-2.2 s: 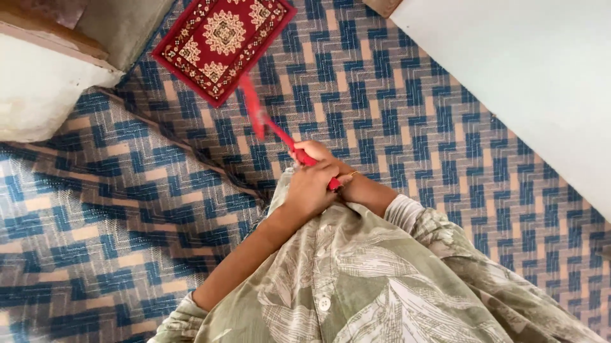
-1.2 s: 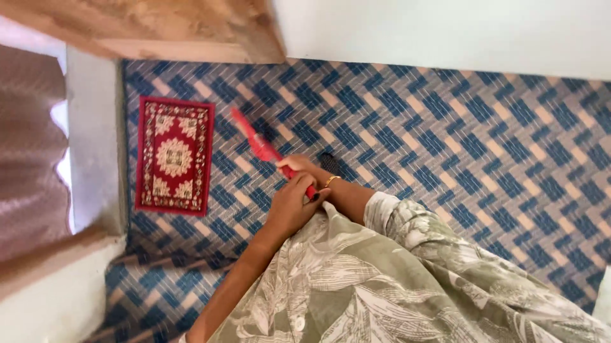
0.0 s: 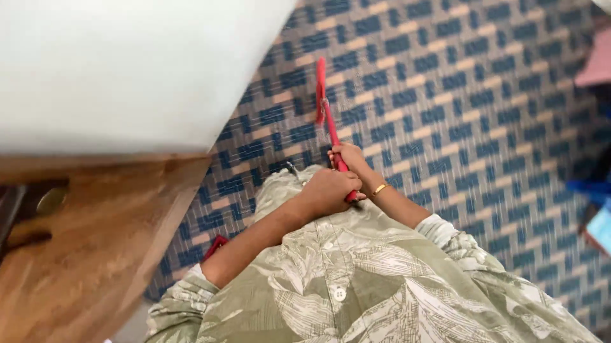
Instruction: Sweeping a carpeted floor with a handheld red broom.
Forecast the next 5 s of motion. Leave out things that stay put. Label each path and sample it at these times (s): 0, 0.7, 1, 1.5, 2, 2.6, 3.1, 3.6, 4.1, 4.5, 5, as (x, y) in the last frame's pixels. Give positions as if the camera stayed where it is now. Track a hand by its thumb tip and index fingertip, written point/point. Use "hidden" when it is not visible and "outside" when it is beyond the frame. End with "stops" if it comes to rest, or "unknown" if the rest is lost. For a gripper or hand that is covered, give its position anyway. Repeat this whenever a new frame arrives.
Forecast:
red broom: (329, 119) (395, 152) (439, 135) (442, 159) (483, 144) (458, 68) (537, 82) (505, 8) (601, 56) outside outside
left hand: (363, 198)/(351, 193) (423, 214)/(416, 210) (464, 224)/(459, 215) (463, 224)/(453, 214) (505, 218)/(482, 202) (497, 154)/(494, 145) (533, 117)/(521, 111) (569, 80)/(575, 74) outside/(603, 66) (586, 66)/(586, 58) (590, 11)/(586, 12)
right hand: (333, 148)/(332, 149) (371, 168)/(369, 171) (412, 162)/(411, 165) (404, 174)/(403, 178) (442, 160)/(439, 162) (446, 110)/(440, 114) (479, 112)/(477, 113) (486, 59)/(481, 63) (527, 78)/(518, 85) (531, 46)/(524, 40) (546, 26)/(539, 31)

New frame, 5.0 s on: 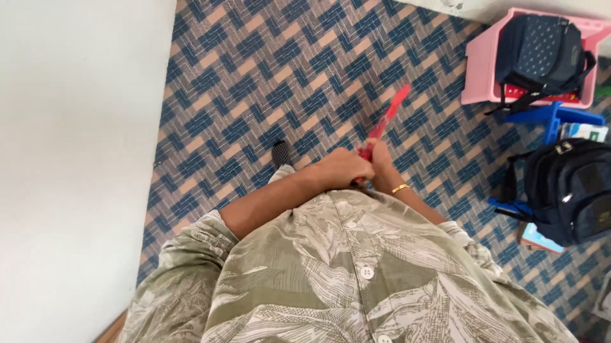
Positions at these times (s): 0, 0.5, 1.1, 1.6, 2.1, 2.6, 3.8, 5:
red broom: (381, 126) (279, 95) (327, 74) (301, 54) (399, 52) (350, 46) (377, 39) outside
left hand: (360, 182)/(358, 182) (346, 151)/(335, 146) (350, 131)/(343, 128) (388, 106)/(393, 97) (399, 107)/(398, 99) (436, 99)/(425, 89) (453, 87)/(434, 79) (408, 22)/(392, 28)
right hand: (368, 138)/(364, 144) (337, 109)/(321, 115) (329, 107)/(329, 112) (339, 83)/(333, 88) (371, 95)/(370, 99) (366, 90)/(359, 91) (368, 76)/(369, 84) (361, 33)/(362, 39)

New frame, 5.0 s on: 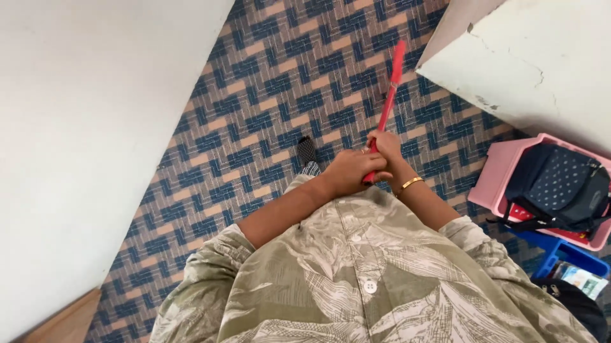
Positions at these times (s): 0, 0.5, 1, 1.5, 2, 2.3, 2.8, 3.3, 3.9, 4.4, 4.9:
red broom: (389, 103) (299, 81) (400, 16) outside outside outside outside outside outside outside outside
left hand: (390, 178)/(377, 172) (365, 140)/(366, 132) (411, 73)/(399, 70) (449, 23)/(457, 9) outside outside outside outside outside outside outside
right hand: (369, 133)/(368, 138) (330, 111)/(325, 120) (380, 72)/(379, 79) (374, 40)/(371, 45) (407, 26)/(410, 28) (390, 19)/(384, 12) outside outside outside outside outside

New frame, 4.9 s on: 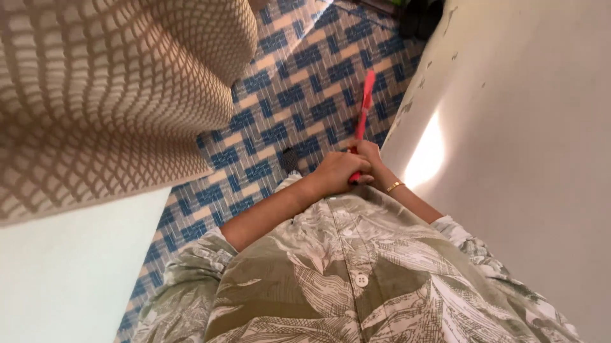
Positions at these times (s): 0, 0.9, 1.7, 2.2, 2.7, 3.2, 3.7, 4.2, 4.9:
red broom: (364, 114) (367, 18) outside outside outside outside outside outside outside
left hand: (370, 182)/(361, 176) (359, 89)/(360, 83) outside outside outside outside outside outside outside
right hand: (345, 143)/(347, 150) (346, 68)/(346, 67) (364, 3)/(364, 4) outside outside outside outside outside outside

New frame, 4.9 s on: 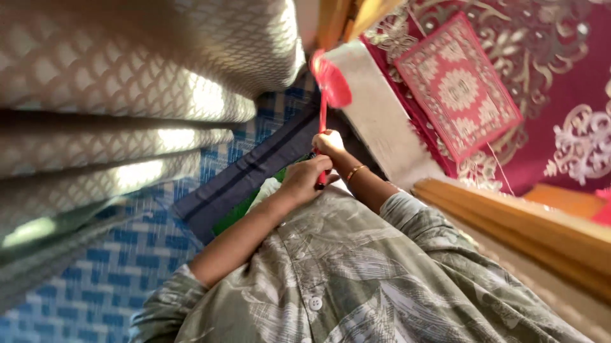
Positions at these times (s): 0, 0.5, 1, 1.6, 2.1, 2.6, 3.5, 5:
red broom: (325, 100) (261, 165) (270, 197) (207, 188) (191, 179) (169, 188) (114, 266) (94, 310)
left hand: (338, 178)/(327, 172) (326, 200)/(312, 202) (297, 251)/(291, 248) (251, 246)/(245, 249) (220, 215)/(217, 211) (214, 219)/(208, 216) (157, 282)/(148, 274) (78, 316)/(77, 311)
right hand: (315, 138)/(314, 141) (284, 182)/(286, 180) (282, 202)/(286, 204) (239, 183)/(243, 186) (223, 194)/(225, 194) (216, 189)/(222, 188) (156, 267)/(164, 264) (129, 274)/(132, 275)

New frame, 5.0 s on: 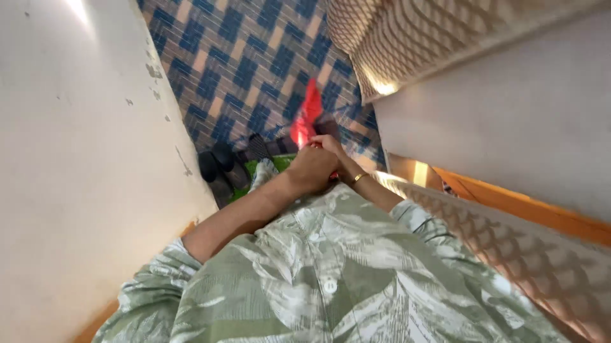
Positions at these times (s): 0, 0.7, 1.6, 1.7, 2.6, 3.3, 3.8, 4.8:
red broom: (305, 124) (251, 104) (153, 66) (161, 47) (182, 8) outside outside outside
left hand: (335, 178)/(338, 174) (258, 145)/(249, 143) (199, 19)/(187, 22) (200, 8)/(189, 7) outside outside outside outside
right hand: (317, 142)/(315, 147) (266, 122)/(262, 125) (200, 64)/(203, 68) (203, 62)/(205, 64) (222, 30)/(223, 29) (189, 14)/(195, 22) (199, 6)/(203, 12) outside

